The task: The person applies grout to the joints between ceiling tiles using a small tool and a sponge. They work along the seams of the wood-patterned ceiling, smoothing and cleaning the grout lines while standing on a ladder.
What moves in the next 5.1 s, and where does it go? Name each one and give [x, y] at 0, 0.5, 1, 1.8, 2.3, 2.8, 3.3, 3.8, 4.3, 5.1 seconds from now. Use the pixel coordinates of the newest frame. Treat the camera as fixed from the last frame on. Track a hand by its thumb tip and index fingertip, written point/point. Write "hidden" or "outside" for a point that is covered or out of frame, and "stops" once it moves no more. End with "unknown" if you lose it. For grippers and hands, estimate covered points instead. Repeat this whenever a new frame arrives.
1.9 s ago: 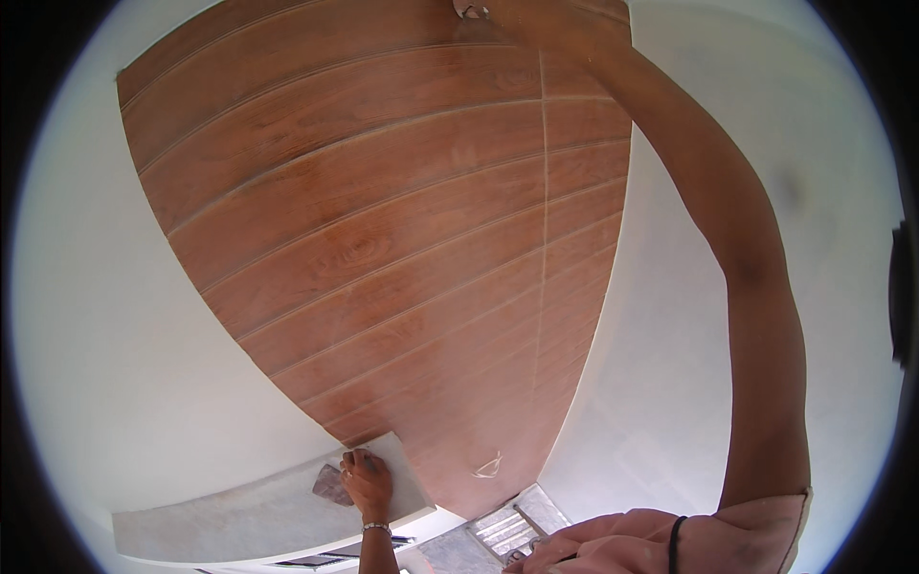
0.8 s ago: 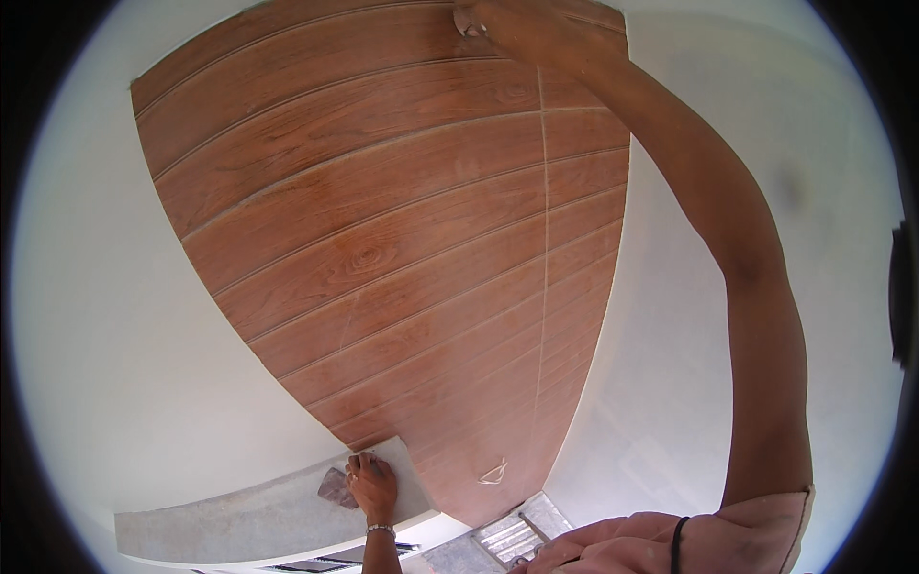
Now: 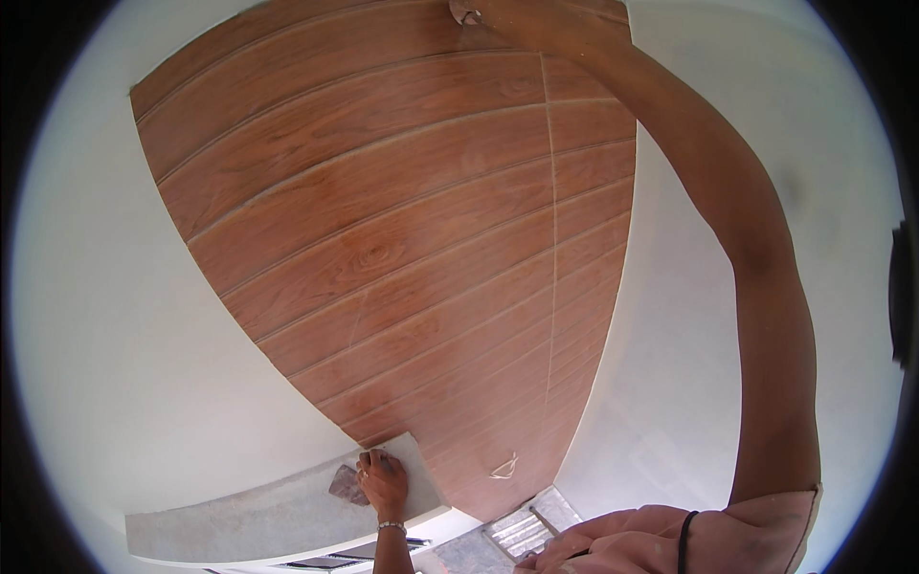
small black utility knife: [470, 17] [473, 16] [476, 19] [470, 13] [478, 61] [469, 47] [463, 39] [508, 294] [585, 433] [633, 533]
left hand: [389, 460]/[384, 459] [389, 459]/[384, 458] [389, 460]/[384, 458] [388, 459]/[384, 458] [388, 458]/[383, 456] [388, 459]/[381, 454] [388, 458]/[381, 455] [380, 457]/[377, 456] [368, 460]/[366, 458] [353, 453]/[350, 456]
right hand: [470, 10]/[477, 18] [470, 6]/[474, 16] [476, 11]/[479, 20] [473, 9]/[476, 16] [477, 62]/[460, 42] [479, 58]/[452, 21] [468, 50]/[452, 40] [513, 309]/[497, 276] [633, 562]/[637, 557] [630, 527]/[629, 528]

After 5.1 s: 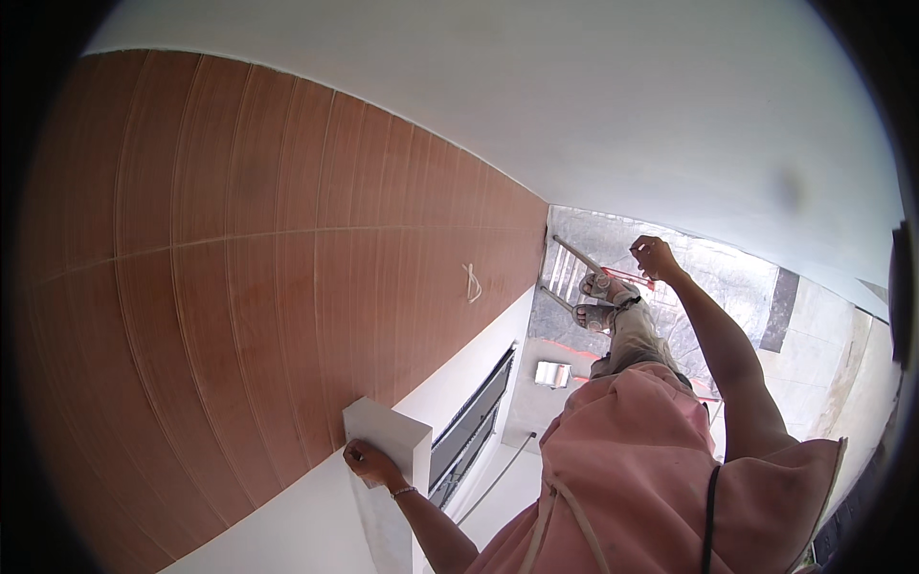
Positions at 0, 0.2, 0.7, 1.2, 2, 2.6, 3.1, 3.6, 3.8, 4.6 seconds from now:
small black utility knife: [642, 255] [698, 297] [717, 284] hidden hidden hidden hidden hidden hidden hidden
left hand: [352, 443]/[356, 442] [352, 444]/[357, 443] [364, 419]/[362, 419] [361, 376]/[358, 376] [370, 401]/[367, 403] [374, 411]/[370, 415] [381, 421]/[378, 425] [389, 417]/[387, 420] stops
right hand: [633, 252]/[633, 252] [689, 274]/[691, 276] [707, 285]/[706, 283] [719, 282]/[718, 287] [684, 234]/[689, 236] unknown

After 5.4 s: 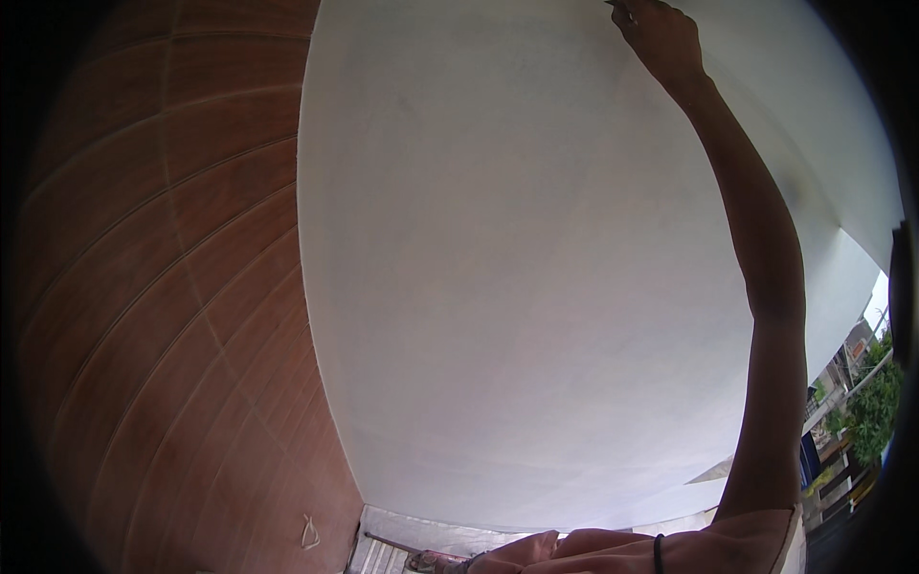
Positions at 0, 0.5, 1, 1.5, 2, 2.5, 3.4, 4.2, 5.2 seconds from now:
small black utility knife: [619, 7] [573, 361] [528, 466] [507, 506] hidden hidden [443, 394] outside outside
right hand: [616, 9]/[626, 8] [557, 364]/[560, 361] [557, 551]/[558, 549] [500, 515]/[500, 511] [507, 550]/[510, 548] [485, 543]/[492, 543] [439, 400]/[430, 402] outside/[367, 7] outside/[377, 2]

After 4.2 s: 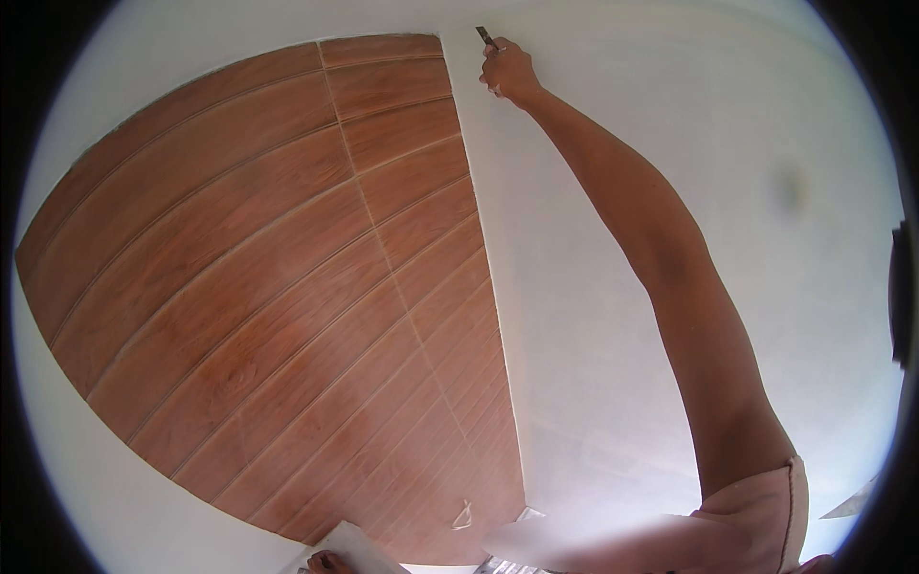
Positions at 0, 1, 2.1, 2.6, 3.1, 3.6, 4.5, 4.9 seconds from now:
small black utility knife: [487, 39] [489, 33] [489, 29] [490, 31] [492, 29] [491, 28] [448, 93] [561, 488]
right hand: [483, 51]/[484, 57] [484, 42]/[490, 50] [484, 39]/[490, 47] [484, 42]/[491, 49] [486, 46]/[493, 47] [486, 43]/[493, 47] [445, 97]/[454, 112] [569, 499]/[568, 497]

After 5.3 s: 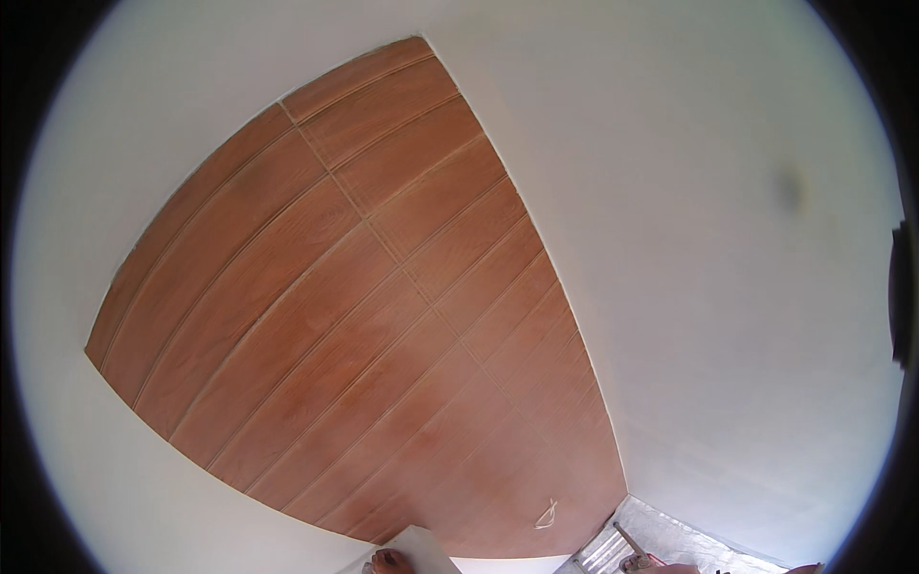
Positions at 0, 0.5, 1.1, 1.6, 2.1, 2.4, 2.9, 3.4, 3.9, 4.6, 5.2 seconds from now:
small black utility knife: [648, 514] [653, 534] [650, 521] [646, 507] [550, 439] [400, 390] [260, 480] [271, 475] [259, 476] stops
right hand: [705, 567]/[706, 571] [650, 544]/[652, 546] [685, 545]/[695, 535] [640, 516]/[637, 499] [541, 435]/[532, 427] [391, 402]/[387, 391] [259, 485]/[249, 482] [266, 471]/[252, 481] [260, 476]/[251, 483] [262, 481]/[255, 486] [261, 484]/[254, 486]

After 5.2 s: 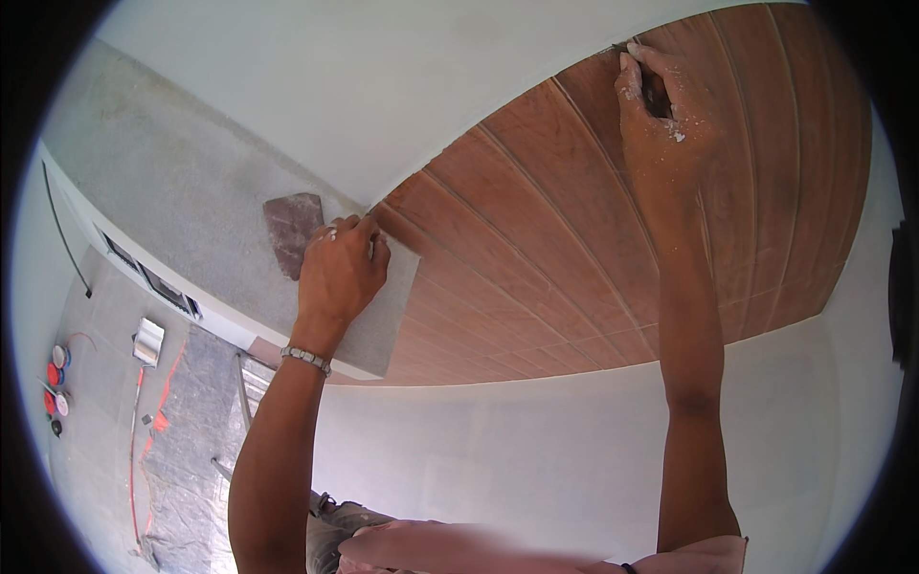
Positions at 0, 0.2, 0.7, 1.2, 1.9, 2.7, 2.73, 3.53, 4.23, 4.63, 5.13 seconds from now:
small black utility knife: [648, 80] [655, 76] [667, 77] [672, 68] [653, 81] [664, 70] [665, 70] [644, 77] [583, 106] [628, 95] [623, 88]
left hand: [376, 239]/[368, 238] [376, 239]/[367, 238] [378, 238]/[368, 239] [376, 239]/[368, 240] [375, 237]/[367, 238] [375, 241]/[367, 244] [375, 242]/[367, 244] [372, 228]/[364, 233] [371, 219]/[364, 230] stops
right hand: [622, 68]/[625, 54] [623, 66]/[628, 51] [647, 64]/[640, 41] [658, 58]/[653, 40] [641, 60]/[640, 47] [628, 64]/[632, 48] [633, 61]/[638, 46] [623, 63]/[627, 49] [577, 87]/[579, 73] [615, 78]/[618, 67] [610, 70]/[616, 56]

